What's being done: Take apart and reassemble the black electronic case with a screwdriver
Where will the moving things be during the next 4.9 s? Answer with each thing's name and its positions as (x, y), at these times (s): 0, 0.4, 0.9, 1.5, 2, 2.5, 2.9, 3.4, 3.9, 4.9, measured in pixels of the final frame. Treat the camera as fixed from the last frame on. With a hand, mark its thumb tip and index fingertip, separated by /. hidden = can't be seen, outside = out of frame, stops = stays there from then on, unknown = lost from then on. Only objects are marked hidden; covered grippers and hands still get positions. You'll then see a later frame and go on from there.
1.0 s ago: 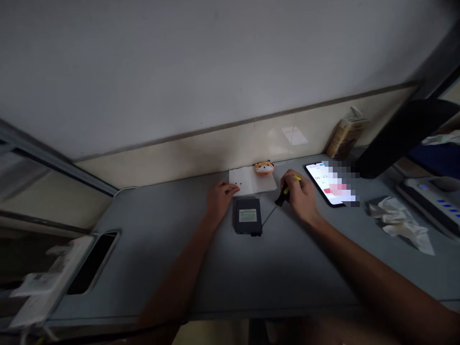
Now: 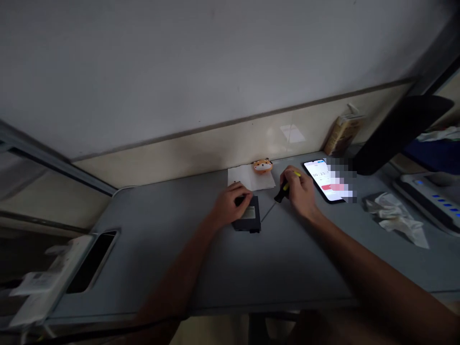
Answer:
black electronic case: (247, 215) (247, 214) (251, 216) (261, 199) (262, 200) (263, 205) stops
black and yellow screwdriver: (282, 193) (281, 193) (290, 186) (303, 172) (295, 170) (302, 175) (302, 175) (301, 175) (302, 175) (315, 163)
left hand: (249, 194)/(251, 198) (253, 203)/(259, 203) (254, 198)/(256, 202) (260, 197)/(261, 190) (268, 202)/(271, 199) (269, 202)/(271, 200) (273, 204)/(273, 198) (272, 201)/(271, 197) (273, 202)/(272, 197) (231, 181)/(234, 182)
right hand: (283, 171)/(282, 185) (282, 170)/(281, 186) (292, 159)/(290, 178) (315, 142)/(309, 163) (300, 143)/(299, 164) (311, 149)/(305, 168) (313, 150)/(306, 168) (310, 148)/(305, 167) (311, 149)/(305, 167) (332, 136)/(325, 153)

